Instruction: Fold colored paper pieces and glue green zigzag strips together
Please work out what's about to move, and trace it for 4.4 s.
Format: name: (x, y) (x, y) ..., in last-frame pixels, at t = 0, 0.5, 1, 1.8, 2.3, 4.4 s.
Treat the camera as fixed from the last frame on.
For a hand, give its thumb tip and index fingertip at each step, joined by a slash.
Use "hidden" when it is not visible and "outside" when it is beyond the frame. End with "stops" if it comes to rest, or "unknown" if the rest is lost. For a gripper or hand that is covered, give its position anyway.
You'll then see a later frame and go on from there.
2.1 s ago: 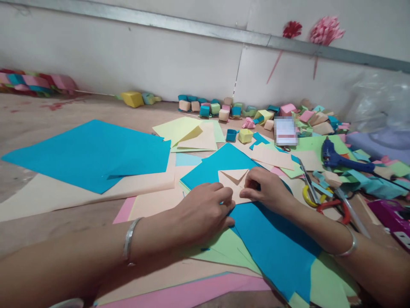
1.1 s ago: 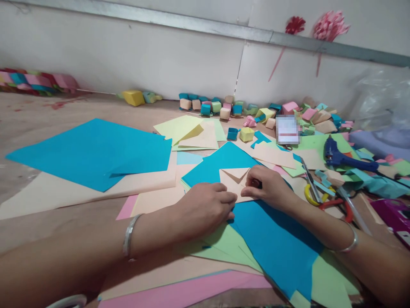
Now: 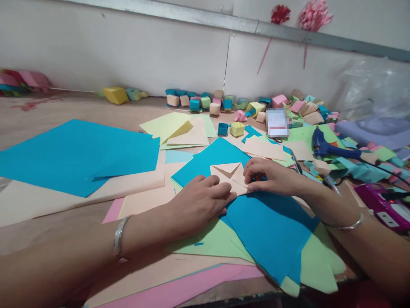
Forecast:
left hand: (228, 212)/(234, 199) (230, 214)/(240, 198) (228, 212)/(239, 197) (230, 215)/(221, 207) (221, 203)/(215, 206) (221, 200)/(219, 203)
right hand: (246, 190)/(248, 187) (246, 187)/(249, 185) (242, 191)/(249, 186) (250, 191)/(250, 186) (249, 192)/(249, 187) (241, 178)/(234, 180)

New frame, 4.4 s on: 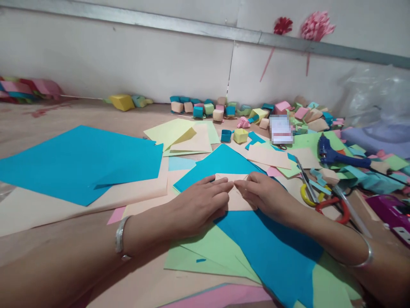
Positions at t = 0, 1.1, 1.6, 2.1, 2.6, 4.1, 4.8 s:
left hand: (225, 211)/(223, 214) (225, 211)/(238, 203) (224, 210)/(238, 203) (225, 210)/(239, 203) (225, 210)/(239, 203) (236, 223)/(251, 206) (237, 220)/(250, 207)
right hand: (246, 187)/(238, 189) (256, 197)/(253, 200) (255, 197)/(252, 199) (254, 205)/(249, 193) (252, 205)/(246, 190) (251, 208)/(249, 193) (253, 196)/(254, 190)

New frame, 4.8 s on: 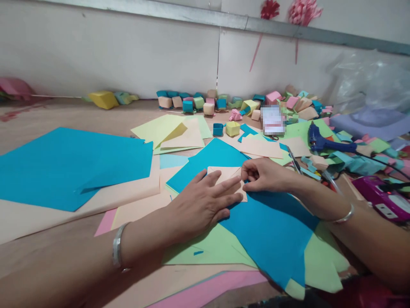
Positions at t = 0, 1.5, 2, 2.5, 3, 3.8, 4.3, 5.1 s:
small folded peach paper: (229, 181) (227, 187) (225, 184) (227, 183) (225, 187) (223, 185) (223, 189) (225, 180)
left hand: (232, 212)/(244, 198) (218, 192)/(218, 197) (223, 201)/(214, 200) (216, 189)/(213, 193) (213, 185)/(211, 191) (211, 186)/(208, 189) (213, 187)/(210, 185) (221, 183)/(218, 182)
right hand: (247, 188)/(247, 182) (236, 182)/(232, 187) (235, 206)/(237, 204) (235, 188)/(234, 194) (234, 186)/(239, 195) (231, 185)/(234, 179) (231, 188)/(231, 181) (235, 180)/(238, 182)

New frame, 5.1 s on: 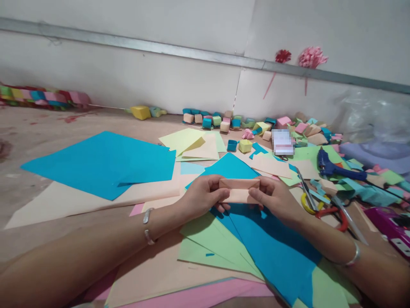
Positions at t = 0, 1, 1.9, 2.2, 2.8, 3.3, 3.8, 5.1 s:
small folded peach paper: (238, 190) (239, 189) (241, 196) (245, 205) (242, 202) (245, 207) (244, 201) (233, 189)
left hand: (235, 192)/(231, 191) (228, 189)/(231, 189) (239, 201)/(241, 200) (238, 209)/(249, 209) (235, 204)/(243, 196) (235, 208)/(247, 199) (237, 206)/(245, 195) (231, 198)/(227, 179)
right hand: (248, 190)/(250, 194) (250, 193)/(249, 193) (240, 206)/(239, 207) (233, 212)/(237, 211) (251, 206)/(248, 208) (255, 211)/(250, 219) (255, 203)/(250, 201) (251, 190)/(249, 190)

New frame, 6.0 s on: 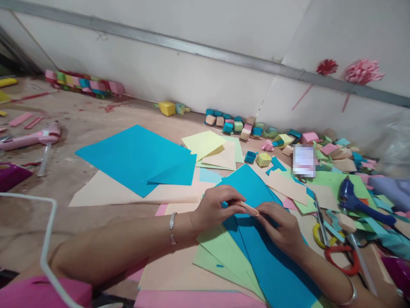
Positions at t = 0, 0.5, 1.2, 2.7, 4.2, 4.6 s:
small folded peach paper: (247, 209) (247, 207) (246, 208) (247, 205) (251, 215) (250, 222)
left hand: (249, 211)/(245, 203) (245, 202)/(244, 201) (244, 200)/(241, 200) (237, 202)/(234, 201) (248, 210)/(245, 214) (253, 225)/(249, 226)
right hand: (260, 216)/(256, 214) (261, 215)/(257, 214) (260, 214)/(258, 216) (263, 213)/(257, 213) (263, 216)/(258, 218) (258, 226)/(253, 230)

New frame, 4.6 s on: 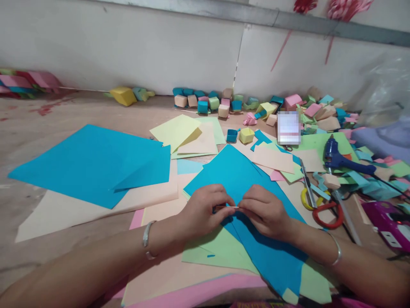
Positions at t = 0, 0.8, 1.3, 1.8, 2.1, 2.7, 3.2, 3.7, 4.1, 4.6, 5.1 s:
small folded peach paper: (235, 208) (235, 204) (235, 202) (235, 202) (232, 208) (235, 201) (203, 169) (212, 165) (212, 168) (214, 175) (215, 182)
left hand: (238, 211)/(235, 211) (233, 201)/(230, 204) (231, 196)/(228, 199) (230, 197)/(227, 198) (240, 215)/(235, 208) (227, 185)/(229, 184) (211, 173)/(210, 181) (212, 172)/(210, 177) (215, 171)/(212, 168) (219, 176)/(217, 181) (220, 182)/(216, 192)
right hand: (243, 210)/(239, 214) (244, 204)/(245, 207) (247, 200)/(246, 207) (246, 202)/(248, 210) (243, 214)/(241, 220) (249, 201)/(250, 210) (212, 189)/(217, 194) (222, 159)/(222, 164) (225, 160)/(227, 167) (222, 167)/(224, 175) (215, 179)/(220, 186)

